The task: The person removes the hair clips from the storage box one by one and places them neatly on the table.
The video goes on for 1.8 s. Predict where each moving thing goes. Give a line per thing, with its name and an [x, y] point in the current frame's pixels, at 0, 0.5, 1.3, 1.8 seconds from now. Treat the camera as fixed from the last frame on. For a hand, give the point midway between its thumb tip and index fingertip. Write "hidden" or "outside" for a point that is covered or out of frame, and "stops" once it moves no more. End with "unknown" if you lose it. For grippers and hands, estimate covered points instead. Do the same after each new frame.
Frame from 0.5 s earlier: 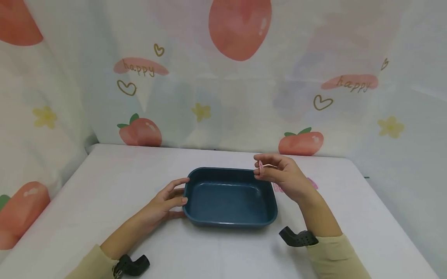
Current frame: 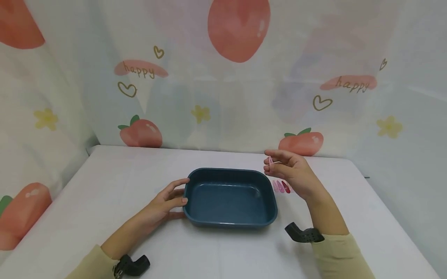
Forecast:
pink hair clip: [270, 163] [292, 158] [319, 166] [324, 177]
right hand: [274, 160] [295, 154] [323, 160] [328, 172]

